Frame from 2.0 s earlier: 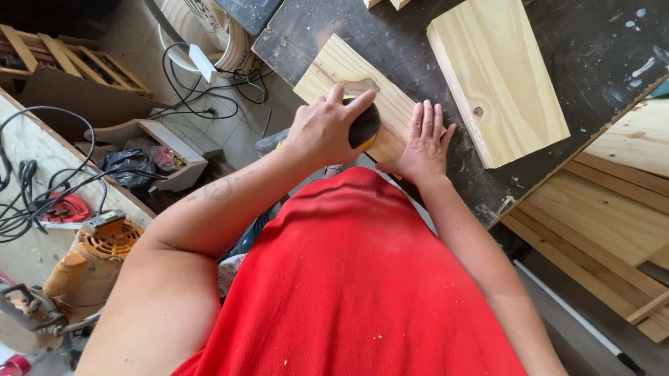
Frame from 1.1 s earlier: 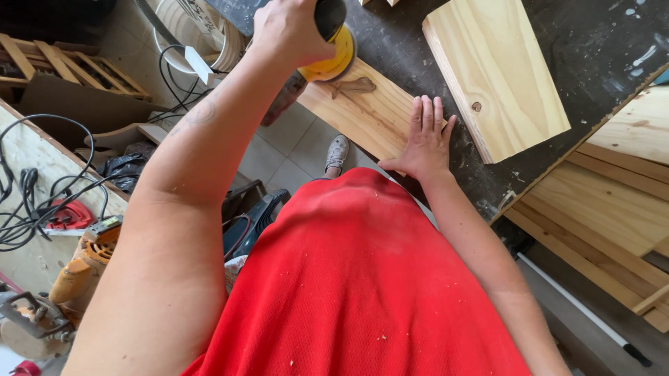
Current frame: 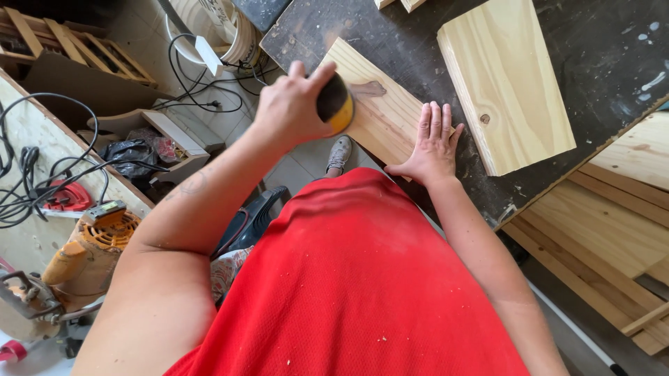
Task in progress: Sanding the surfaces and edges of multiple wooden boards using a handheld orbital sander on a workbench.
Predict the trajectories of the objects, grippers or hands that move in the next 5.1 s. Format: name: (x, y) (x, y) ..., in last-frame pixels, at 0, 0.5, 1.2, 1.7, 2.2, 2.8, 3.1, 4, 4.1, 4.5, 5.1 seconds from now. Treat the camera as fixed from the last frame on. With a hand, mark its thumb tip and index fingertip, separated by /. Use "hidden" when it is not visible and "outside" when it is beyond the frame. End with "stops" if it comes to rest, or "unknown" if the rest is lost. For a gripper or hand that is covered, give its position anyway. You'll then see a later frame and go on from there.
yellow and black orbital sander: (330, 102) (349, 48) (361, 116) (370, 63) (367, 121) (365, 125) (376, 131) (411, 103) (409, 105) (360, 50) (391, 110)
left hand: (336, 122)/(333, 68) (349, 56)/(351, 10) (369, 131)/(371, 81) (379, 70)/(379, 23) (378, 133)/(378, 87) (377, 139)/(374, 91) (374, 148)/(390, 95) (419, 115)/(422, 68) (413, 120)/(422, 70) (362, 55)/(356, 19) (397, 122)/(401, 77)

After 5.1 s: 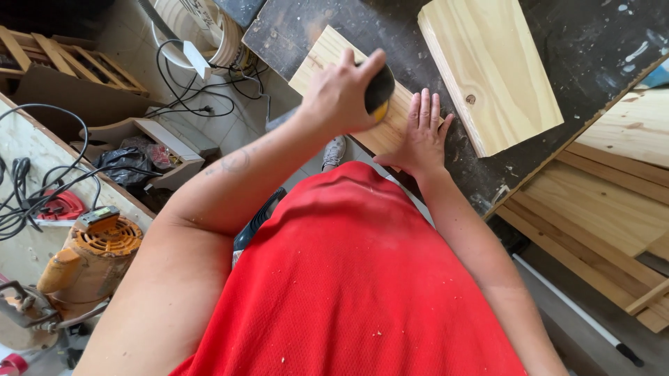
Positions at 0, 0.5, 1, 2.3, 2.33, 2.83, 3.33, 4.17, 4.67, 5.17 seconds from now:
yellow and black orbital sander: (374, 94) (320, 90) (352, 42) (381, 53) (386, 61) (340, 97) (356, 42) (338, 33) (362, 85) (325, 97)
left hand: (381, 107)/(381, 59) (321, 106)/(317, 49) (357, 50)/(353, 12) (388, 66)/(391, 17) (394, 71)/(398, 22) (349, 112)/(346, 61) (360, 52)/(362, 6) (342, 39)/(341, 5) (372, 96)/(367, 48) (334, 113)/(328, 61)

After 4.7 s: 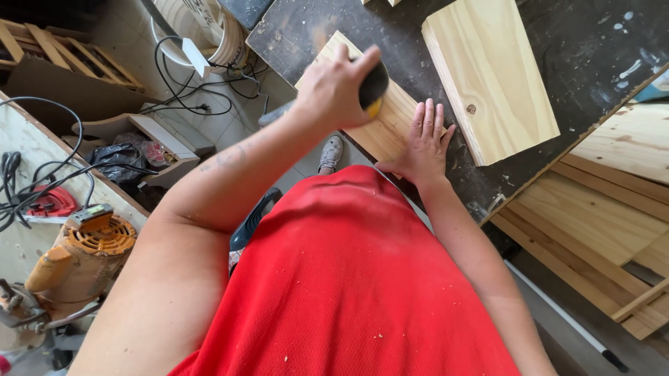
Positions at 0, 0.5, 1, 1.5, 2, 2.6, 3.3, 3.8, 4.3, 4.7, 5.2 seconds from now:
yellow and black orbital sander: (368, 92) (331, 102) (358, 46) (384, 108) (330, 43) (364, 128) (222, 76) (217, 72) (203, 41) (215, 28) (253, 54)
pine board with a large dark mark: (369, 102) (369, 101) (368, 100) (369, 101) (370, 101) (365, 98) (363, 98) (360, 95) (354, 95) (420, 117) (598, 10)
left hand: (378, 103)/(375, 55) (340, 118)/(335, 66) (359, 54)/(362, 11) (385, 124)/(398, 76) (330, 46)/(323, 13) (360, 149)/(382, 96) (230, 107)/(193, 40) (222, 100)/(189, 34) (206, 72)/(179, 2) (214, 62)/outside (254, 93)/(222, 16)
right hand: (375, 169)/(424, 104) (376, 167)/(424, 103) (377, 168)/(422, 103) (376, 170)/(425, 104) (376, 167)/(426, 104) (377, 168)/(422, 105) (375, 171)/(395, 129) (378, 166)/(379, 132) (369, 169)/(394, 106) (434, 200)/(434, 156) (576, 83)/(621, 32)

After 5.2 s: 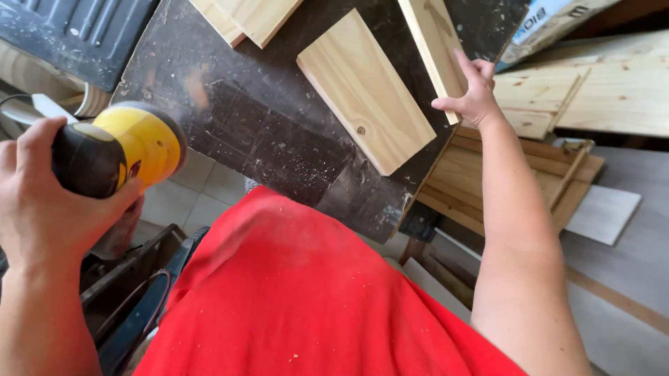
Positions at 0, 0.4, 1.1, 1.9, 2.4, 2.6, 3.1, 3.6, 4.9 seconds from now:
yellow and black orbital sander: (117, 151) (148, 175) (135, 153) (227, 137) (276, 158) (285, 160) (222, 113) (265, 114) (250, 136)
pine board with a large dark mark: (435, 42) (434, 72) stops
pine board with a small round knot: (366, 92) (366, 92) (286, 146) (271, 144) (266, 144) stops
left hand: (131, 190)/(61, 124) (165, 204)/(98, 147) (150, 185)/(102, 121) (236, 158)/(222, 106) (292, 173)/(274, 127) (298, 171)/(283, 129) (232, 124)/(201, 74) (276, 126)/(259, 75) (259, 152)/(244, 96)
right hand: (436, 100)/(458, 52) (400, 102)/(422, 66) (291, 196)/(308, 132) (287, 204)/(324, 143) (286, 207)/(324, 145) stops

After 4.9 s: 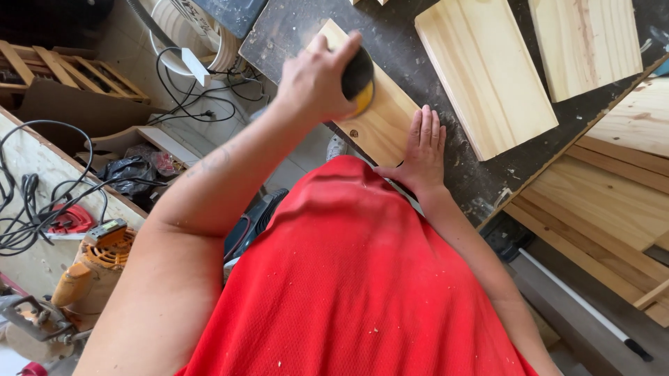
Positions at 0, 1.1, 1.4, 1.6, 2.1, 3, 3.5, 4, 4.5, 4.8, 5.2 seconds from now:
yellow and black orbital sander: (352, 81) (310, 29) (308, 34) (307, 37) (330, 101) (337, 36) (412, 92) (373, 49) (354, 46) (386, 102) (338, 81)
pine board with a small round knot: (364, 99) (352, 92) (354, 93) (354, 92) (356, 94) (364, 90) (363, 93) (366, 95) (363, 92) stops
left hand: (357, 99)/(357, 38) (309, 34)/outside unknown
right hand: (372, 171)/(419, 112) (375, 172)/(419, 111) (376, 168)/(418, 110) (375, 166)/(419, 109) (372, 167)/(419, 110) (375, 167)/(432, 116) stops

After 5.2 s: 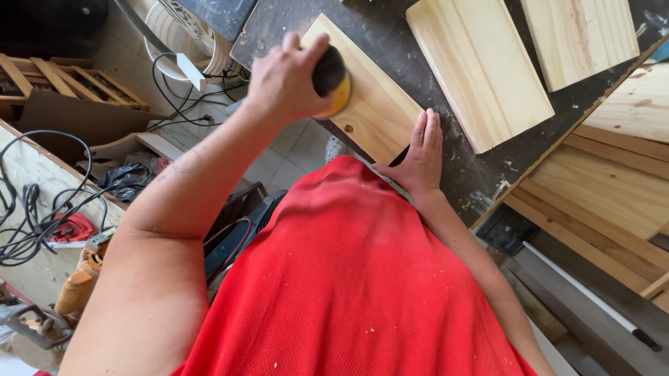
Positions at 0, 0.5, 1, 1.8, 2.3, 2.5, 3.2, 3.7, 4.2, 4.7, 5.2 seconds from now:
yellow and black orbital sander: (327, 79) (298, 75) (369, 131) (394, 150) (429, 137) (415, 141) (412, 156) (387, 100) (430, 121) (352, 48) (379, 68)
pine board with a small round knot: (353, 90) (353, 92) (357, 91) (367, 94) stops
left hand: (330, 97)/(324, 43) (300, 93)/(289, 34) (371, 157)/(389, 101) (381, 175)/(421, 127) (420, 156)/(448, 112) (413, 165)/(436, 118) (394, 182)/(440, 135) (382, 118)/(392, 66) (429, 142)/(445, 91) (353, 55)/(340, 17) (381, 83)/(381, 35)
right hand: (370, 164)/(425, 113) (369, 163)/(425, 112) (389, 168)/(443, 110) (437, 143)/(452, 110) (451, 147)/(457, 121) (445, 168)/(440, 169) (441, 178)/(440, 173) (442, 174)/(438, 171) (426, 172)/(428, 166) (405, 155)/(416, 137) (440, 146)/(433, 120)

